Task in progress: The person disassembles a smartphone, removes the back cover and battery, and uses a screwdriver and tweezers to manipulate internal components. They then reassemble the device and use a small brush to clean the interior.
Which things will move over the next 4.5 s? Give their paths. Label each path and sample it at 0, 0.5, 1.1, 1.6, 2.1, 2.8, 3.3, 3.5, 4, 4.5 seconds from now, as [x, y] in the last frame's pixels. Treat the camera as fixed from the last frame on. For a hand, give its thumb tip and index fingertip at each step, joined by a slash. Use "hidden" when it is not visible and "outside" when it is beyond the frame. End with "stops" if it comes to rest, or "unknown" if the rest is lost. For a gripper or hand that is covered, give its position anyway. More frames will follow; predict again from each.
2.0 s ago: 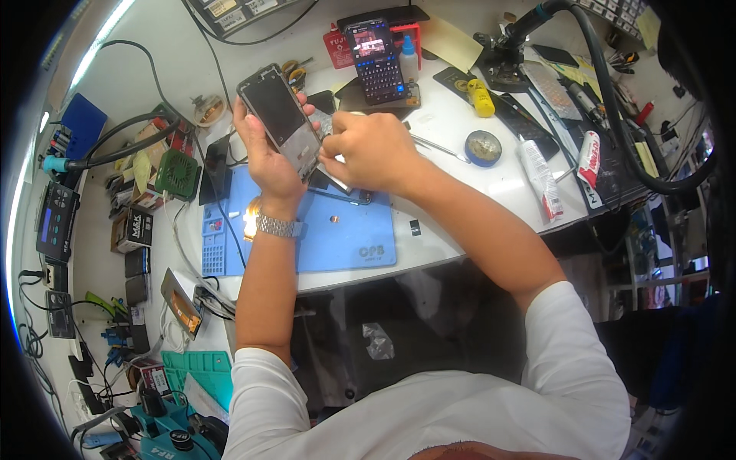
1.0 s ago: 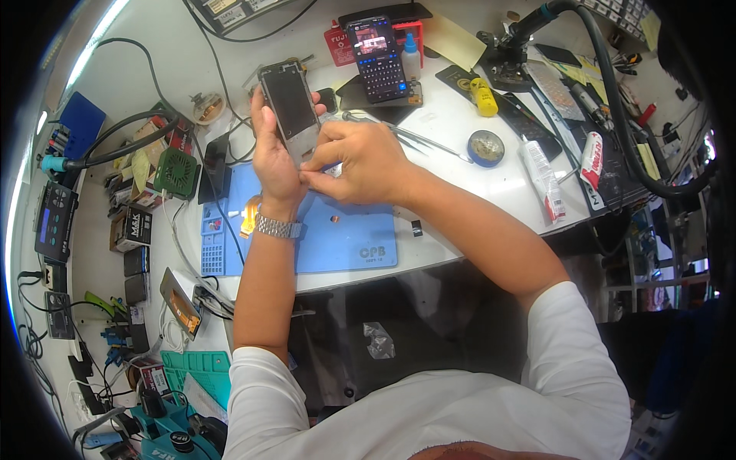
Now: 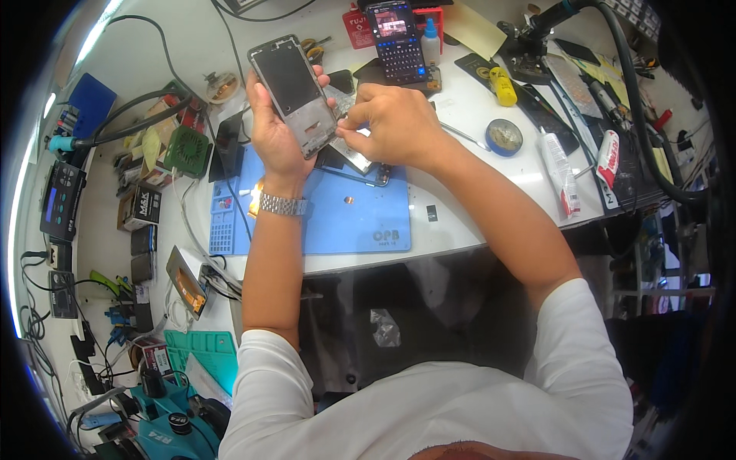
silver and black phone midframe: [294, 94] [308, 97] [300, 93] [317, 97] [334, 95] [334, 96] [348, 102] [348, 102] stops
blue-handled scraper knife: hidden hidden hidden [400, 60] [379, 89] [406, 59] [404, 66] [406, 65] stops
left hand: [254, 86]/[284, 57] [263, 86]/[296, 60] [253, 87]/[293, 57] [323, 83]/[305, 65] [344, 94]/[316, 62] [347, 94]/[324, 62] [359, 104]/[334, 65] [365, 105]/[338, 67] [357, 104]/[334, 64] [358, 97]/[329, 61]
right hand: [342, 138]/[346, 133] [323, 160]/[328, 154] [324, 163]/[326, 154] [374, 57]/[386, 51] [367, 95]/[371, 90] [377, 52]/[387, 45] [374, 55]/[377, 48] [376, 58]/[379, 48] [378, 50]/[377, 40] [380, 50]/[381, 40]

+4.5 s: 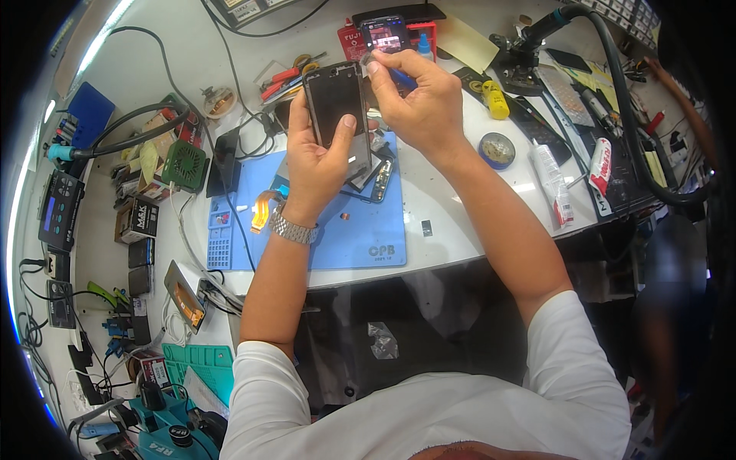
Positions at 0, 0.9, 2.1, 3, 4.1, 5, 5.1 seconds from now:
silver and black phone midframe: [338, 118] [330, 113] [277, 115] [290, 119] stops
blue-handled scraper knife: [403, 78] hidden [373, 124] [430, 160] stops
left hand: [353, 115]/[325, 79] [336, 112]/[310, 79] [279, 102]/[256, 86] [291, 102]/[269, 92] [292, 103]/[282, 86] stops
right hand: [375, 67]/[376, 58] [363, 93]/[361, 80] [366, 133]/[364, 126] [415, 84]/[408, 78] [401, 89]/[389, 79] [421, 94]/[416, 82] [421, 94]/[416, 82]

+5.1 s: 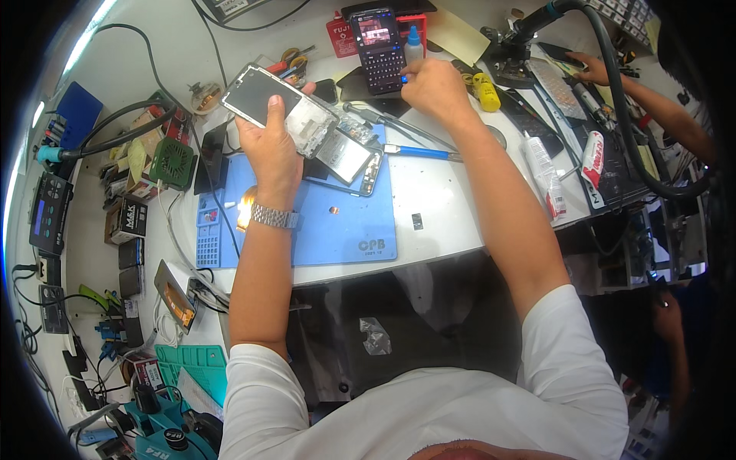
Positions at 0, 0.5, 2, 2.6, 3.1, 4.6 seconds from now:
right hand: [411, 87]/[405, 75] [397, 79]/[390, 71] [391, 82]/[382, 73] [405, 86]/[398, 81] [392, 81]/[379, 75] [405, 82]/[400, 84]

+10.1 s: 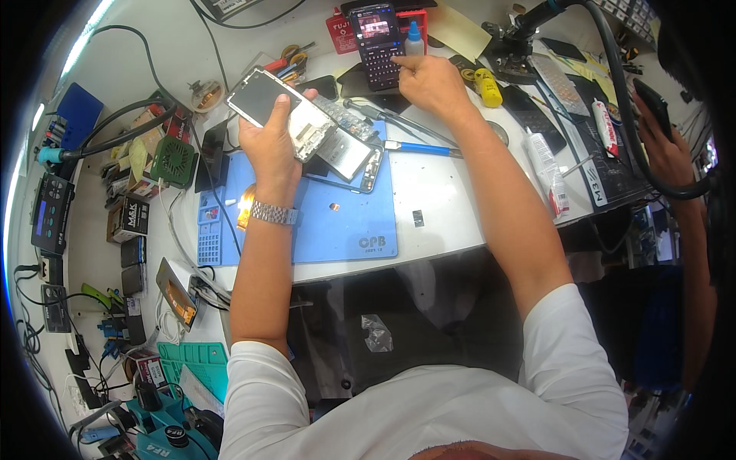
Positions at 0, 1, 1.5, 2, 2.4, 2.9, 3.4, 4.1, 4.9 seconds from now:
right hand: [408, 73]/[398, 64] [407, 72]/[397, 63] [402, 80]/[390, 74] [406, 77]/[397, 74] [409, 74]/[402, 72] [388, 83]/[374, 74] [413, 73]/[408, 75] [413, 75]/[410, 76] [407, 78]/[404, 80]

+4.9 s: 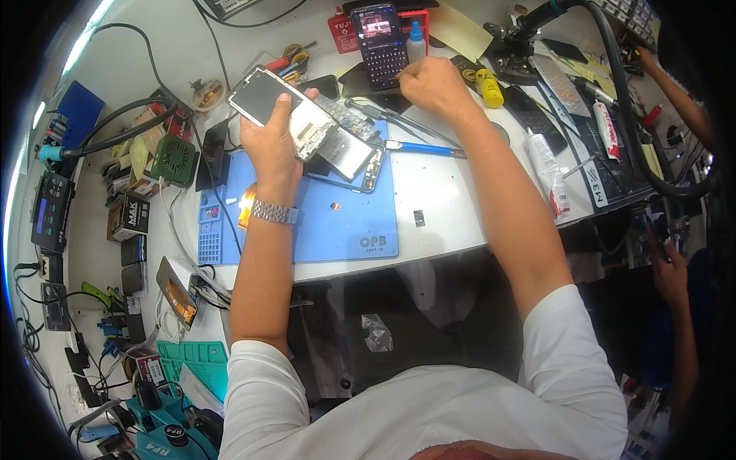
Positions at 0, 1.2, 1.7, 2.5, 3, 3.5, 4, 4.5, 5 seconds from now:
right hand: [409, 78]/[406, 80] [412, 71]/[407, 70] [395, 71]/[384, 61] [399, 82]/[387, 78] [412, 73]/[407, 75] [411, 71]/[402, 66] [397, 79]/[386, 71] [406, 74]/[397, 71] [406, 74]/[400, 72]

